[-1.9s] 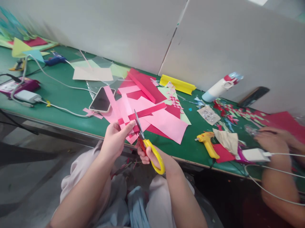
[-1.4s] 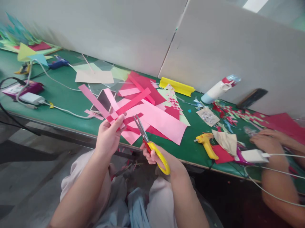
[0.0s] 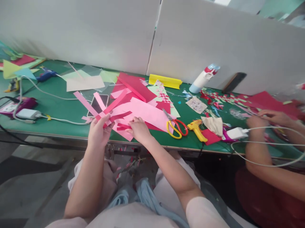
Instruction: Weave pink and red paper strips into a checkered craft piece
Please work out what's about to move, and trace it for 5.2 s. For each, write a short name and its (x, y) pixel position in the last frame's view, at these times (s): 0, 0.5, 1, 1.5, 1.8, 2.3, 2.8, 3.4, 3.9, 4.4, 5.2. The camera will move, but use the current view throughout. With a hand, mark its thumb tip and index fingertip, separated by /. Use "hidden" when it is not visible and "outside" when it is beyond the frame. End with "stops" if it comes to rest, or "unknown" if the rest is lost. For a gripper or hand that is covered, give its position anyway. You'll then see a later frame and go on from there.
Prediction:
pink and red woven paper piece: (103, 117) (106, 118) (118, 122) (122, 122) (120, 122) (119, 122) (133, 120) (141, 118) (141, 122) (142, 123) (144, 124)
red paper strip offcuts: (124, 127) (128, 140) (131, 139) stops
left hand: (110, 114)/(110, 113) (115, 118)/(115, 118) (127, 124)/(126, 121) (128, 123)/(129, 123) (127, 122)/(127, 123) (129, 123)/(127, 123) (140, 130)/(134, 131) (141, 106)/(142, 109) (139, 113)/(140, 118) (145, 123)/(141, 122) (147, 122)/(146, 120)
right hand: (126, 129)/(129, 127) (132, 136)/(132, 137) (126, 120)/(127, 121) (130, 119)/(132, 123) (134, 119)/(135, 122) (137, 134)/(138, 138) (149, 126)/(151, 127) (149, 132)/(149, 135) (151, 130)/(151, 133) (173, 127)/(176, 124) (177, 130)/(180, 121)

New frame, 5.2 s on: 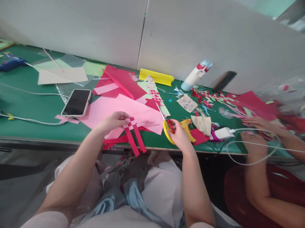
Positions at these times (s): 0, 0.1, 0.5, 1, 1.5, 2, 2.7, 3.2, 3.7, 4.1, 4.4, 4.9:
yellow and red handled scissors: (168, 125) (171, 128) (185, 140) (178, 166) (177, 169) (173, 177) (160, 189) (158, 184) (159, 183) (158, 183) stops
pink and red woven paper piece: (130, 124) (130, 122) (131, 115) (135, 123) (143, 128) (143, 128) (146, 142) (147, 140) (148, 140) stops
left hand: (132, 122)/(132, 119) (132, 121)/(132, 118) (131, 115)/(136, 109) (141, 120)/(148, 114) (122, 137)/(121, 136) (141, 151)/(145, 157) (143, 170)/(145, 173) (135, 153)/(140, 158) (149, 157)/(146, 159) (149, 157)/(146, 162) stops
right hand: (166, 130)/(169, 121) (168, 132)/(170, 121) (180, 148)/(176, 134) (175, 177)/(169, 158) (174, 178)/(167, 159) (170, 183)/(161, 167) (156, 192)/(153, 182) (154, 188)/(153, 182) (156, 185)/(152, 179) (154, 187)/(151, 181) stops

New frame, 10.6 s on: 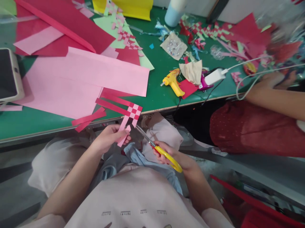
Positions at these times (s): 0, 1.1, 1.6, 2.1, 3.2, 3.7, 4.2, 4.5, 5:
yellow and red handled scissors: (158, 149) (167, 144) (156, 142) (150, 146) (143, 158) (144, 156) (144, 156) (144, 155) (149, 157)
pink and red woven paper piece: (133, 112) (118, 119) (118, 119) (101, 125) (117, 139) (115, 137) (117, 138) (118, 138) (113, 136)
left hand: (132, 131)/(129, 135) (97, 121)/(89, 126) (72, 114)/(65, 122) (113, 127)/(117, 130) (124, 140)/(124, 138) (128, 136)/(124, 138) (130, 137)/(128, 138) (131, 137)/(129, 138) (127, 139)/(123, 139)
right hand: (158, 155)/(153, 146) (169, 148)/(157, 142) (156, 146)/(148, 142) (149, 151)/(143, 147) (140, 160)/(138, 157) (142, 159)/(140, 155) (141, 158)/(137, 156) (142, 159)/(137, 153) (146, 163)/(141, 153)

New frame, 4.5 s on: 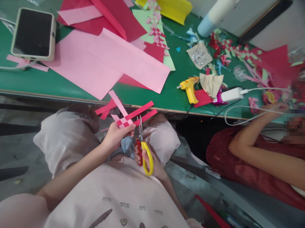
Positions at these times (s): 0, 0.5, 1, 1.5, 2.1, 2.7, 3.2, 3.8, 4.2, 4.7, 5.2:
yellow and red handled scissors: (143, 147) (147, 149) (145, 145) (142, 141) (140, 141) stops
pink and red woven paper piece: (125, 122) (121, 118) (115, 114) (111, 111) stops
left hand: (137, 125)/(133, 127) (132, 126)/(128, 126) (126, 124)/(122, 123) (122, 122)/(118, 122) (120, 122)/(116, 121) (120, 122)/(116, 121) (119, 122)/(116, 121) (119, 122)/(116, 121) (119, 122)/(116, 121) (119, 122)/(115, 121) (120, 119)/(116, 120)

